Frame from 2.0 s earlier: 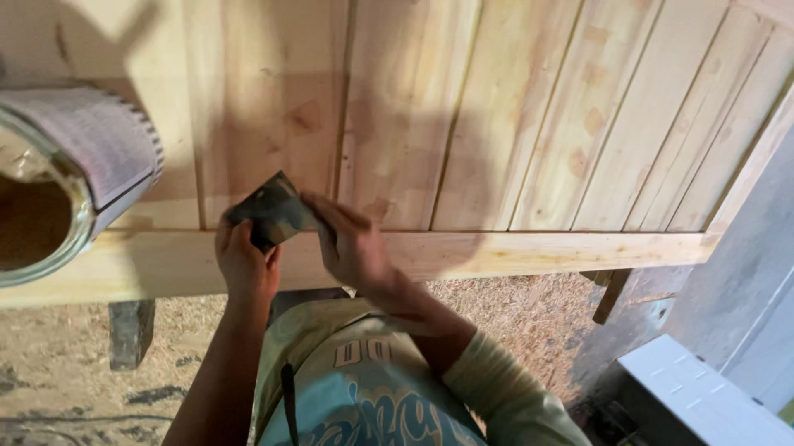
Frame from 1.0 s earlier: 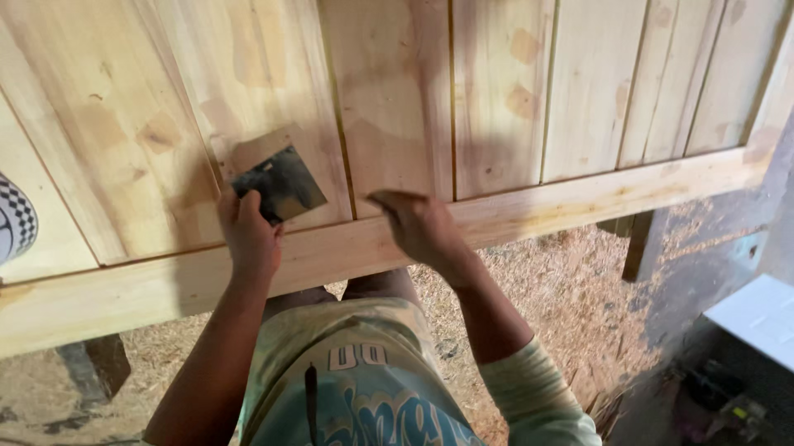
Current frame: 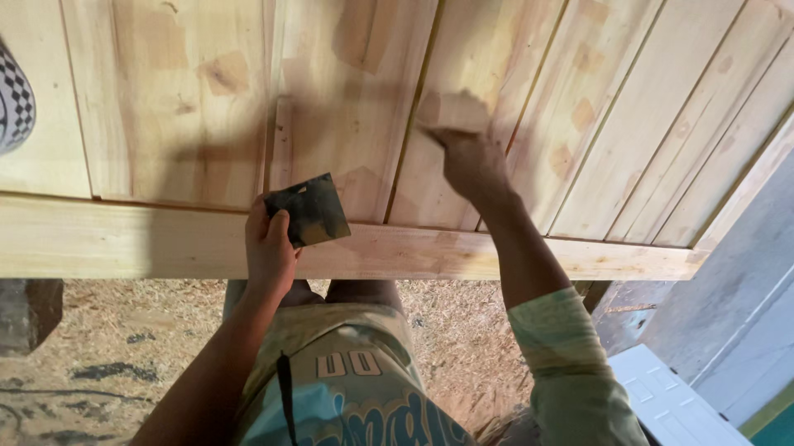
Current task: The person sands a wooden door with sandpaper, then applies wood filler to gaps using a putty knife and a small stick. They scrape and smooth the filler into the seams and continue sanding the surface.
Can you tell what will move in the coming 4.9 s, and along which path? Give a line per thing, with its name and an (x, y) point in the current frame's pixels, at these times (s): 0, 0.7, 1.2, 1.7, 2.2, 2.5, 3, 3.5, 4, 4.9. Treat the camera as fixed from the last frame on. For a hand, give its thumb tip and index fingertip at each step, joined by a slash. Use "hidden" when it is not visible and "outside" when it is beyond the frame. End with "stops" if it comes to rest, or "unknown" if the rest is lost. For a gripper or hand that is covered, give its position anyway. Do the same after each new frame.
dark metal scraper blade: (308, 211) (347, 213) (362, 215) (363, 208) (359, 211) (363, 215) (378, 205) (430, 203) (452, 205) (407, 165)
blue-grey metal scraper blade: (433, 135) (470, 205) (451, 170) (439, 179) (475, 189) (449, 179) (443, 187) (464, 253) (526, 234) (508, 203)
left hand: (283, 213)/(287, 199) (325, 208)/(332, 201) (340, 213)/(342, 202) (340, 204)/(347, 194) (338, 203)/(341, 188) (344, 206)/(349, 201) (360, 195)/(367, 191) (407, 194)/(414, 192) (436, 205)/(440, 188) (387, 158)/(394, 153)
right hand: (447, 139)/(429, 127) (478, 206)/(467, 194) (462, 182)/(466, 160) (452, 178)/(445, 167) (475, 194)/(472, 187) (455, 192)/(457, 175) (446, 195)/(443, 173) (465, 249)/(466, 226) (523, 239)/(521, 218) (507, 199)/(496, 207)

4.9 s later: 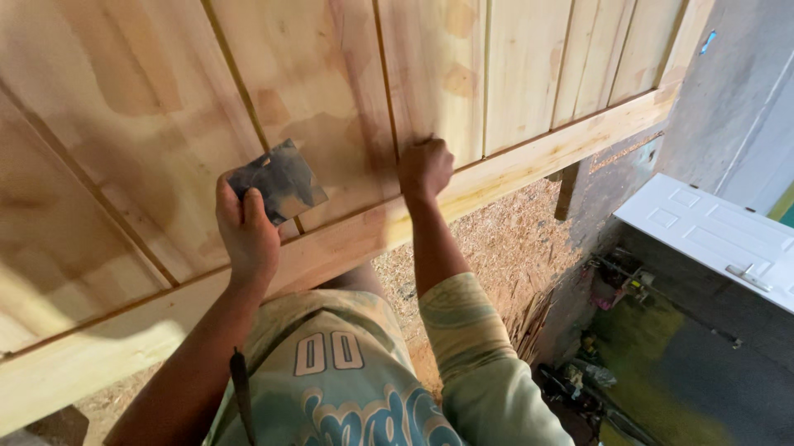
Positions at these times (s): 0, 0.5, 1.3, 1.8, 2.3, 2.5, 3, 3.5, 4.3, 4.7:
dark metal scraper blade: (278, 183) (312, 192) (386, 248) (399, 219) (434, 198) (409, 170) (406, 156) (387, 111) (425, 162) (429, 154)
blue-grey metal scraper blade: (429, 141) (466, 151) (436, 139) (457, 233) (477, 208) (486, 198) (485, 170) (481, 171) (472, 191) (472, 169)
left hand: (252, 188)/(258, 178) (288, 198)/(293, 187) (375, 265)/(372, 260) (385, 227)/(386, 217) (419, 201)/(419, 187) (396, 181)/(395, 173) (387, 159)/(392, 147) (368, 113)/(373, 102) (408, 160)/(414, 155) (413, 149)/(412, 133)
right hand: (426, 138)/(420, 150) (471, 158)/(463, 149) (456, 144)/(437, 141) (458, 228)/(453, 215) (482, 205)/(467, 204) (485, 201)/(473, 184) (495, 163)/(494, 157) (489, 159)/(488, 151) (473, 197)/(471, 174) (483, 170)/(469, 161)

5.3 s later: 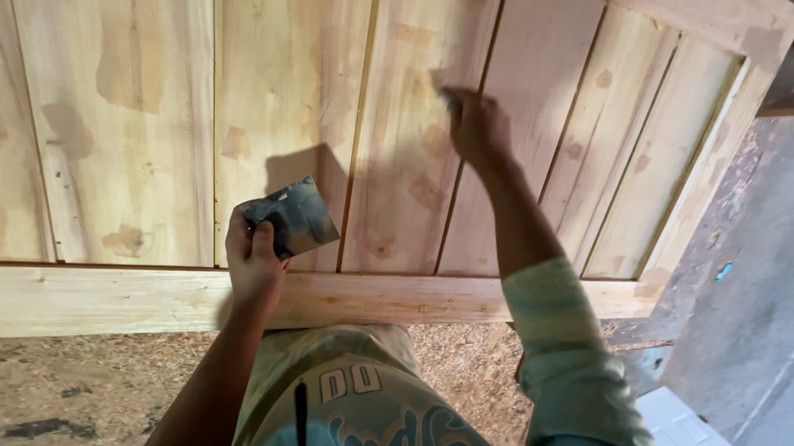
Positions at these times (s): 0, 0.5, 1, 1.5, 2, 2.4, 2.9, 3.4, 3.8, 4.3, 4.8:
dark metal scraper blade: (293, 218) (304, 189) (318, 179) (320, 167) (358, 152) (364, 154) (341, 163) (344, 169) (328, 156) (284, 130) (269, 132)
blue-grey metal scraper blade: (445, 94) (450, 84) (405, 57) (395, 70) (407, 191) (412, 198) (459, 46) (457, 69) (431, 74) (351, 144) (332, 134)
left hand: (269, 221)/(269, 210) (279, 192)/(281, 186) (294, 182)/(299, 172) (298, 169)/(302, 159) (337, 156)/(338, 153) (339, 156)/(339, 142) (320, 166)/(323, 156) (321, 168)/(324, 161) (306, 153)/(308, 140) (260, 139)/(261, 131) (248, 142)/(253, 134)
right hand: (452, 93)/(445, 85) (446, 92)/(435, 77) (420, 79)/(407, 54) (421, 74)/(405, 56) (412, 192)/(411, 171) (427, 192)/(411, 189) (471, 65)/(458, 40) (478, 74)/(462, 40) (439, 56)/(433, 55) (358, 135)/(336, 109) (332, 142)/(313, 136)

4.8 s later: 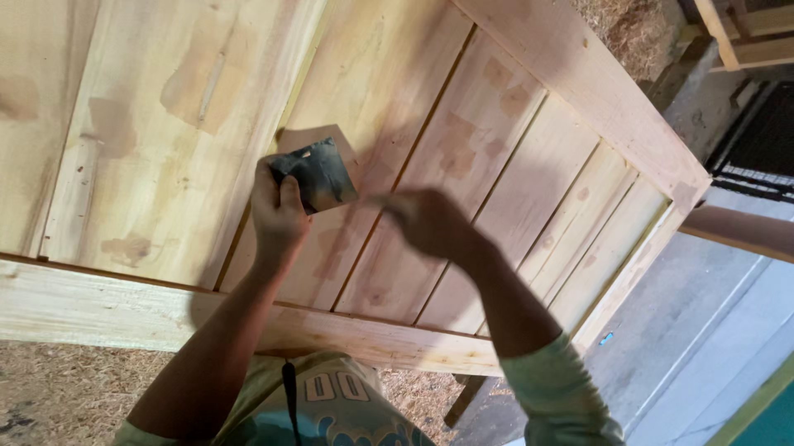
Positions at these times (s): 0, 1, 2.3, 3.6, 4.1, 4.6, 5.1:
dark metal scraper blade: (314, 177) (326, 202) (303, 194) (191, 272) (224, 282) (308, 272) (347, 297)
blue-grey metal scraper blade: (382, 203) (394, 118) (352, 240) (342, 223) (348, 213) (318, 347) (372, 379)
left hand: (292, 182)/(297, 174) (303, 196)/(307, 185) (286, 195)/(288, 189) (152, 277)/(172, 270) (189, 280)/(201, 271) (292, 271)/(297, 261) (323, 286)/(330, 265)
right hand: (381, 211)/(363, 200) (411, 130)/(399, 107) (350, 243)/(340, 222) (348, 231)/(334, 217) (350, 232)/(346, 210) (321, 343)/(322, 319) (377, 369)/(378, 346)

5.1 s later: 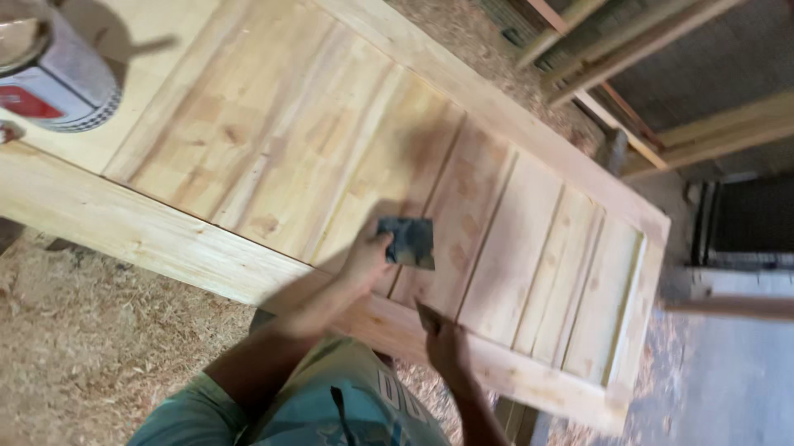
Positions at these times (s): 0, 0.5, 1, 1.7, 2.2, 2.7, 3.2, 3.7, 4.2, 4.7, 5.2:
dark metal scraper blade: (407, 242) (496, 429) outside outside outside outside outside outside outside outside outside
blue-grey metal scraper blade: (429, 318) outside outside outside outside outside outside outside outside outside outside
left hand: (391, 232)/(394, 219) (495, 409)/(510, 409) outside outside outside outside outside outside outside outside outside
right hand: (433, 306)/(431, 289) outside/(530, 440) outside outside outside outside outside outside outside outside outside

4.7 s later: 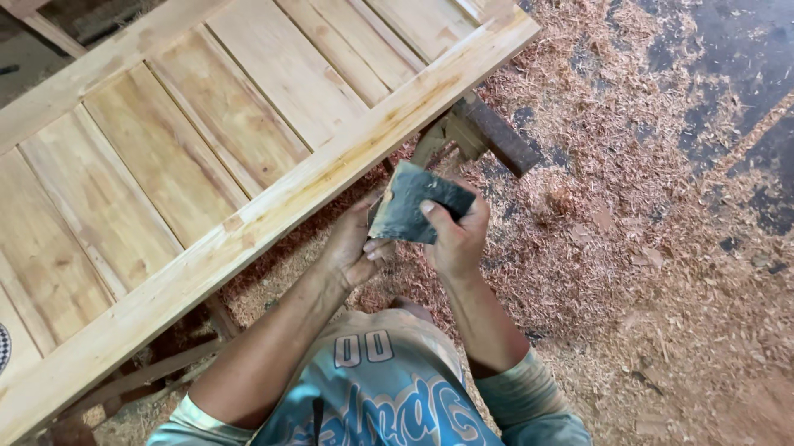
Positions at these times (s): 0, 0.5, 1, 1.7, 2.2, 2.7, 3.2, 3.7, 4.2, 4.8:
dark metal scraper blade: (375, 211) (379, 212) (363, 217) (388, 211) (391, 216) (384, 198) (415, 240) (408, 230) (412, 201) hidden
blue-grey metal scraper blade: (419, 204) (444, 181) (409, 200) (457, 231) (439, 238) (456, 233) (467, 223) (478, 237) (480, 249) (465, 267)
left hand: (381, 205)/(396, 195) (375, 217)/(395, 205) (368, 207)/(381, 196) (375, 212)/(366, 186) (378, 216)/(373, 195) (367, 195)/(364, 164) (399, 225)/(412, 201) (394, 218)/(410, 177) (402, 205)/(391, 164) (440, 245)/(440, 227)
right hand: (423, 211)/(429, 194) (456, 182)/(467, 175) (413, 205)/(420, 197) (457, 238)/(465, 224) (438, 246)/(446, 230) (457, 239)/(461, 232) (466, 208)/(458, 198) (480, 226)/(484, 222) (482, 244)/(490, 236) (474, 267)/(470, 267)

